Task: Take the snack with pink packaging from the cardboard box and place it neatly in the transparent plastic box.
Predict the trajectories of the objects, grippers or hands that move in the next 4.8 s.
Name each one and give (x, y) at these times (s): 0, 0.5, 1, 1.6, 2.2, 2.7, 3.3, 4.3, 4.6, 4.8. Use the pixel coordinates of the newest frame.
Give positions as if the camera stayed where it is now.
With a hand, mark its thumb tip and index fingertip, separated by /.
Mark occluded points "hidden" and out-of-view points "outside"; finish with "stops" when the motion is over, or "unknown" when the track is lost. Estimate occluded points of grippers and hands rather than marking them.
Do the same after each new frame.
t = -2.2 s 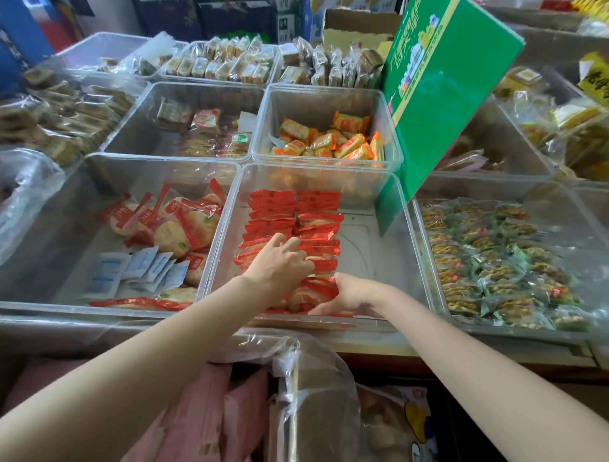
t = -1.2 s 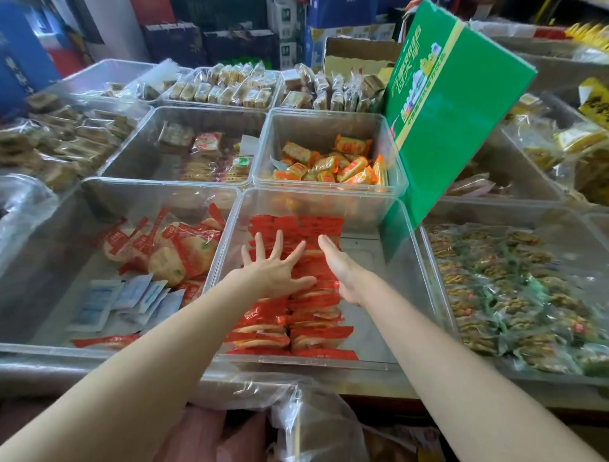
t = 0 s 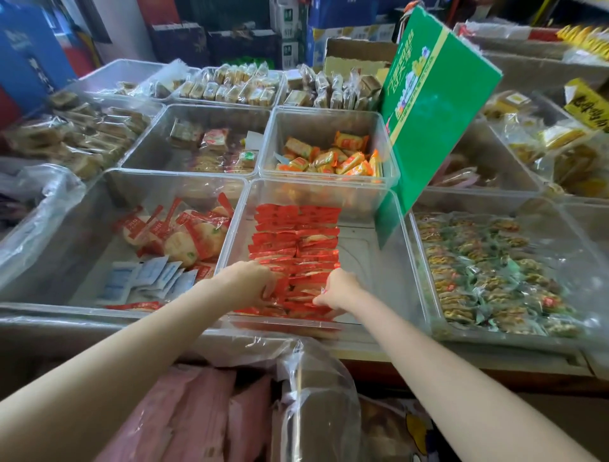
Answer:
bunch of pink snack packets: (186, 414) (186, 414) (186, 414) (224, 379) (199, 382) (219, 426) (221, 439) (211, 370) (173, 337) (178, 321)
left hand: (263, 302)/(266, 295) (188, 293)/(208, 286) outside/(43, 447) outside/(91, 457) outside outside outside (161, 434)/(177, 393) (57, 400)/(71, 415) (49, 402)/(63, 418)
right hand: (310, 302)/(324, 299) (290, 284)/(289, 287) outside (172, 440)/(216, 398) (125, 444)/(200, 383) outside/(203, 410) outside/(202, 423) (171, 406)/(180, 375) (106, 409)/(119, 381) (38, 448)/(113, 349)

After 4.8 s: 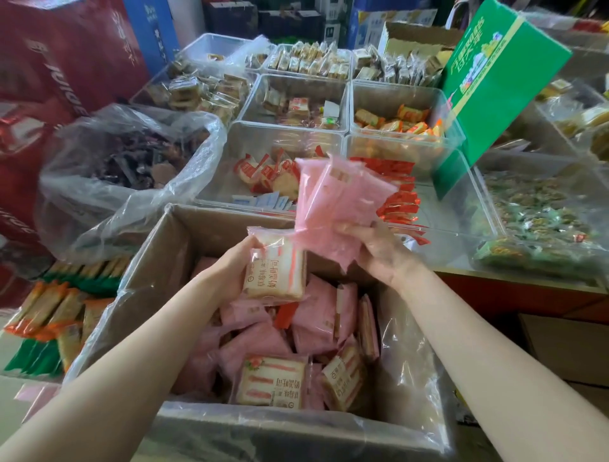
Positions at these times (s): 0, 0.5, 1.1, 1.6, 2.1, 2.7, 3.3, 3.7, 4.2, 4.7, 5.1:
bunch of pink snack packets: (338, 210) (294, 265) (234, 260) (298, 236) outside outside outside outside outside outside outside
left hand: (263, 250)/(273, 260) (291, 248)/(304, 268) (229, 248)/(242, 257) (287, 220)/(298, 232) (580, 205)/(606, 240) outside outside outside outside (607, 221)/(600, 185) outside
right hand: (324, 234)/(328, 207) (331, 232)/(307, 216) (294, 326)/(301, 292) (349, 256)/(354, 255) outside outside outside outside outside outside outside

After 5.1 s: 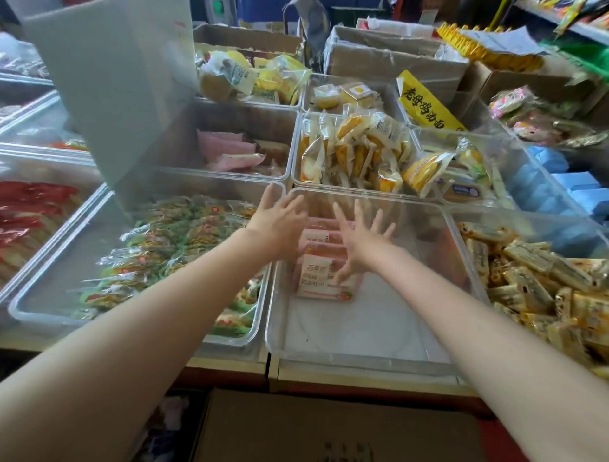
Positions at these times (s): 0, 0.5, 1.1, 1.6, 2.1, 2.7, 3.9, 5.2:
bunch of pink snack packets: (324, 259) (332, 243) stops
left hand: (308, 244)/(309, 207) outside outside outside outside outside outside outside
right hand: (332, 278)/(337, 202) outside outside outside outside outside outside outside

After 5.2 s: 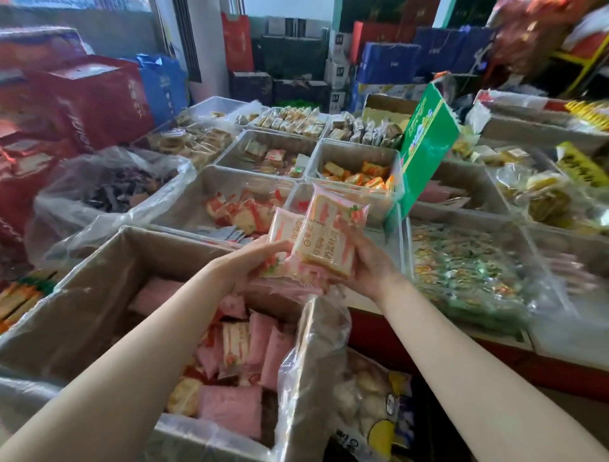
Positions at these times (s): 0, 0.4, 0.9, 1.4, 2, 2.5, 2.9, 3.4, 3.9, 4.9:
bunch of pink snack packets: (314, 240) (558, 251) outside outside outside outside (596, 310) (590, 317) (600, 310) hidden
left hand: (303, 250)/(302, 253) (530, 224)/(520, 254) outside (605, 296)/(584, 282) (578, 275)/(577, 269) (586, 285)/(571, 263) (569, 294)/(556, 289) (575, 316)/(565, 304) (575, 288)/(565, 290) (201, 309)/(206, 306)
right hand: (332, 223)/(316, 225) (532, 235)/(504, 238) outside outside/(603, 269) (602, 313)/(573, 282) (585, 297)/(570, 279) (561, 288)/(550, 288) outside (604, 329)/(596, 322) (247, 317)/(246, 319)

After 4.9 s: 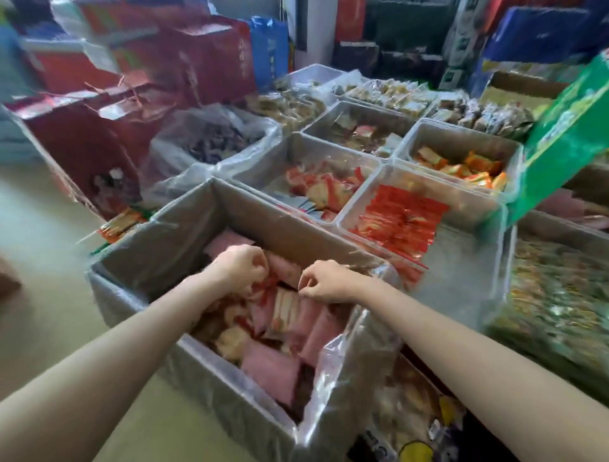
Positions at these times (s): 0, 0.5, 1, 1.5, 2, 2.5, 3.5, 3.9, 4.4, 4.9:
bunch of pink snack packets: hidden (242, 271) (245, 282) (287, 239) (278, 249) (215, 268) (577, 273) outside outside outside
pink snack packet: (226, 243) (231, 240) (230, 248) (214, 234) (235, 248) (211, 251) (591, 296) outside outside outside
left hand: (260, 268)/(265, 267) (228, 253)/(226, 230) (236, 251)/(230, 241) (229, 207)/(223, 208) (260, 205)/(273, 231) (216, 259)/(210, 232) (580, 227)/(553, 228) outside outside outside
right hand: (301, 289)/(299, 290) (236, 271)/(258, 257) (274, 268)/(307, 285) (282, 245)/(297, 233) (285, 266)/(276, 247) (234, 305)/(243, 303) outside outside outside outside

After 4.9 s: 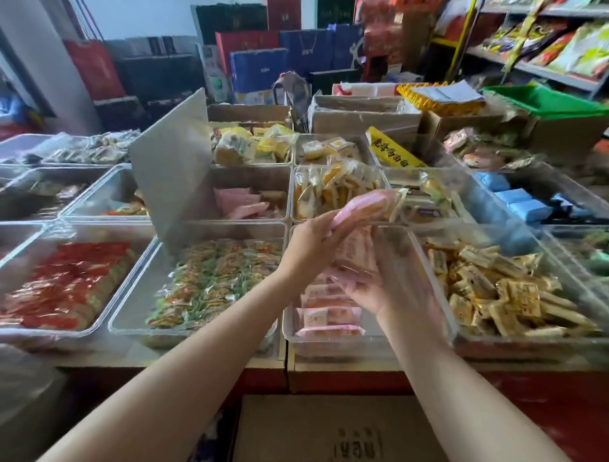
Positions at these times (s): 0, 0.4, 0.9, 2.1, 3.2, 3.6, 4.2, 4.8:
bunch of pink snack packets: (354, 255) (393, 252) (369, 259) (379, 267) (379, 267) hidden hidden hidden
pink snack packet: (366, 208) (325, 228) (323, 250) (380, 259) (330, 303) hidden hidden hidden
left hand: (356, 224)/(354, 227) (303, 225)/(302, 227) (301, 249)/(302, 250) (355, 279)/(350, 269) (110, 314)/(112, 292) outside outside outside
right hand: (364, 225)/(343, 232) (389, 250)/(396, 212) (375, 258)/(356, 245) (385, 264)/(380, 256) (131, 314)/(134, 312) outside outside outside

